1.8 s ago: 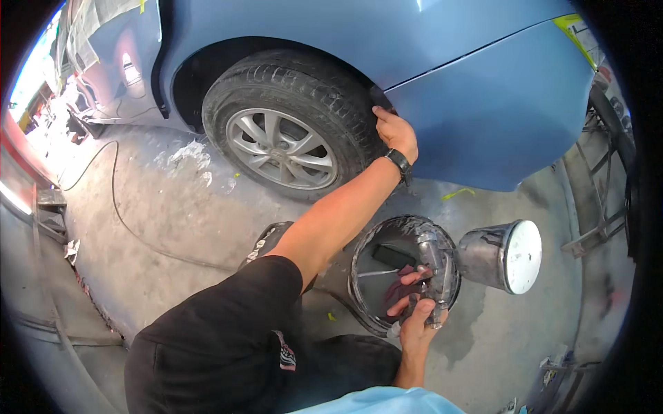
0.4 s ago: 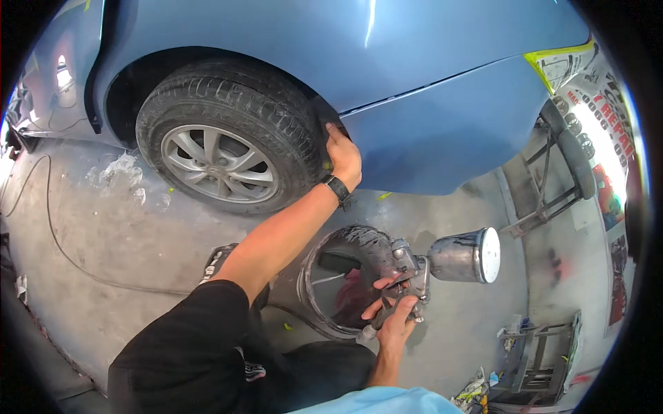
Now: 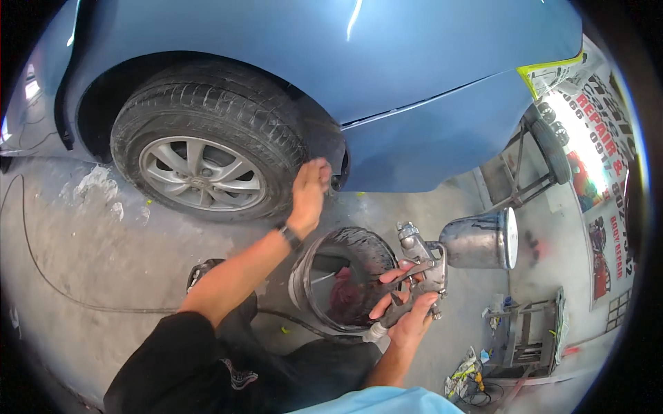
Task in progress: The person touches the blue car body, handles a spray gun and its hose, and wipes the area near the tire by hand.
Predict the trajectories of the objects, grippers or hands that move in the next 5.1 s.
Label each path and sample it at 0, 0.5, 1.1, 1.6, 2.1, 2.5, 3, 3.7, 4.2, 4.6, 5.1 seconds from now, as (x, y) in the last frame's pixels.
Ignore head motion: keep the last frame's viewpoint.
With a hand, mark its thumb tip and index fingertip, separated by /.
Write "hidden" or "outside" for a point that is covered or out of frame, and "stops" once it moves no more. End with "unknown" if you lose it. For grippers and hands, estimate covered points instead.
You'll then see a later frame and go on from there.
metal spray gun with paint cup and air hose: (439, 258) (484, 231) (371, 243) (268, 248) (264, 249) (269, 250) (272, 251) (281, 249) (326, 273) (397, 265) (476, 260)
left hand: (312, 164)/(325, 165) (344, 245)/(343, 246) (343, 278)/(353, 247) (265, 251)/(283, 253) (267, 255)/(280, 262) (276, 261)/(286, 264) (276, 259)/(287, 262) (280, 261)/(293, 266) (317, 278)/(320, 270) (327, 273)/(335, 263) (330, 293)/(332, 281)
right hand: (439, 297)/(406, 264) (485, 273)/(441, 245) (328, 277)/(349, 249) (461, 178)/(460, 163) (469, 139)/(488, 145) (467, 133)/(484, 141) (480, 136)/(496, 149) (460, 208)/(466, 193) (298, 307)/(314, 281) (367, 292)/(363, 276) (486, 314)/(427, 274)

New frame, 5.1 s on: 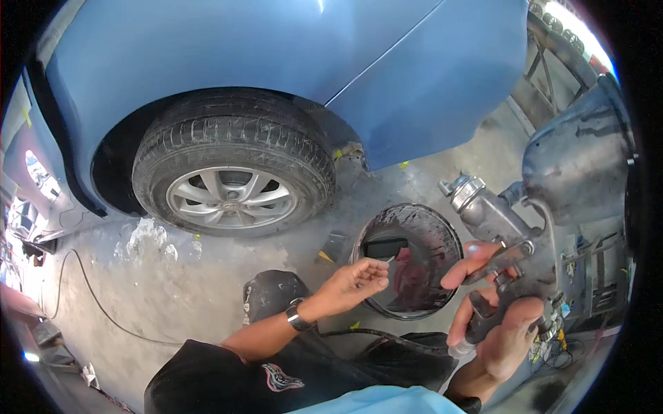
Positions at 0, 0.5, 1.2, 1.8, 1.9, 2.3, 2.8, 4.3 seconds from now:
metal spray gun with paint cup and air hose: (530, 223) (483, 161) (422, 123) (420, 137) (463, 129) (413, 148) (373, 139) (510, 148)
left hand: (385, 283)/(387, 269) (393, 280)/(389, 267) (388, 275)/(388, 264) (345, 254)/(342, 237) (306, 222)/(300, 205) (222, 115)/(215, 107) (219, 119)/(211, 120) (199, 108)/(185, 105)
right hand: (547, 309)/(475, 250) (490, 251)/(461, 212) (374, 188)/(425, 179) (365, 194)/(404, 199) (412, 186)/(428, 197) (360, 186)/(382, 203) (292, 168)/(346, 199) (554, 191)/(471, 181)

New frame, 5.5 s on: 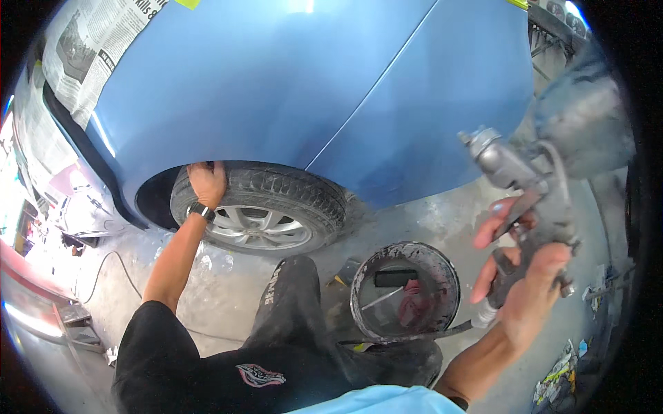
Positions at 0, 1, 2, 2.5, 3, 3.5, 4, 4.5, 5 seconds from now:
metal spray gun with paint cup and air hose: (545, 184) (566, 156) (524, 197) (555, 189) (484, 222) (525, 199) (470, 229) (462, 228) (495, 231)
left hand: (219, 156)/(208, 148) (219, 158)/(207, 149) (217, 155)/(206, 149) (227, 187)/(225, 182) (292, 298)/(276, 268) (388, 302)/(391, 296) (415, 335)/(422, 327) (413, 334)/(424, 325) (288, 259)/(290, 244)
right hand: (568, 261)/(504, 204) (604, 220)/(522, 187) (550, 255)/(485, 223) (585, 244)/(510, 203) (495, 280)/(444, 238) (539, 260)/(480, 216) (478, 316)/(434, 249) (470, 308)/(432, 247) (485, 313)/(457, 246)

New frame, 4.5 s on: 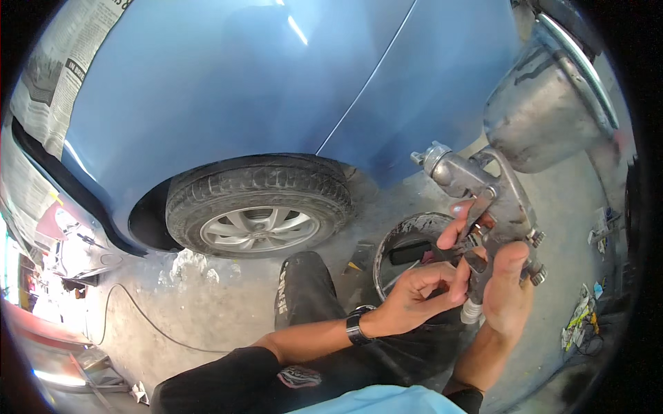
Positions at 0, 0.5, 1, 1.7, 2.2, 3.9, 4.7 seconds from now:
metal spray gun with paint cup and air hose: (501, 184) (531, 182) (493, 201) (592, 154) (537, 152) hidden hidden
left hand: (459, 300)/(466, 289) (305, 255)/(304, 238) (186, 176)/(181, 171) (183, 170)/(179, 167) (177, 166)/(172, 166) (187, 178)/(173, 171) (187, 176)/(175, 169)
right hand: (536, 254)/(468, 210) (549, 255)/(490, 205) (501, 276)/(461, 228) (611, 218)/(547, 176) (565, 208)/(502, 188) unknown

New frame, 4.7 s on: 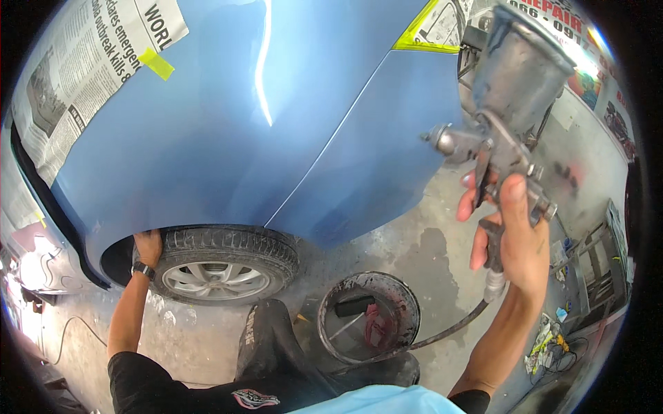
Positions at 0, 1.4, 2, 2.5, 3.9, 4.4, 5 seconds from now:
metal spray gun with paint cup and air hose: (501, 143) (519, 84) (511, 121) (515, 111) (518, 116) (493, 145) (513, 119)
right hand: (523, 159)/(476, 174) (533, 93)/(491, 123) (531, 134)/(477, 150) (534, 125)/(479, 137) (538, 129)/(483, 137) (517, 156)/(462, 170) (536, 137)/(481, 151)

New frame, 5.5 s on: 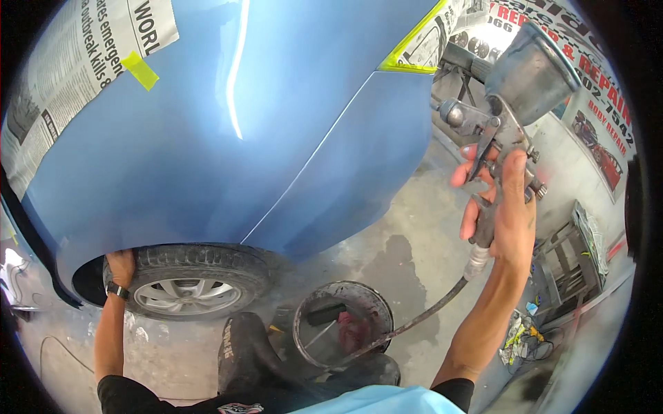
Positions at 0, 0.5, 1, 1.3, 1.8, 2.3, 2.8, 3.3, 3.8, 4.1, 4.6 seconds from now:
metal spray gun with paint cup and air hose: (506, 126) (439, 168) (428, 204) (448, 193) (431, 230) (442, 224) (465, 207) (409, 270) (355, 289) (349, 283) (450, 245)
left hand: (124, 243)/(120, 234) (117, 241)/(117, 238) (409, 306)/(432, 280) (446, 294)/(468, 264) (378, 347)/(381, 316) (250, 378)/(234, 350) (252, 375)/(236, 347) stops
right hand: (522, 143)/(470, 154) (437, 195)/(418, 202) (411, 251)/(412, 260) (431, 272)/(432, 288) (442, 271)/(410, 258) (462, 258)/(422, 246) (478, 248)/(440, 231) (422, 323)/(399, 284) (356, 343)/(354, 303) (348, 334)/(352, 301) (461, 293)/(427, 263)

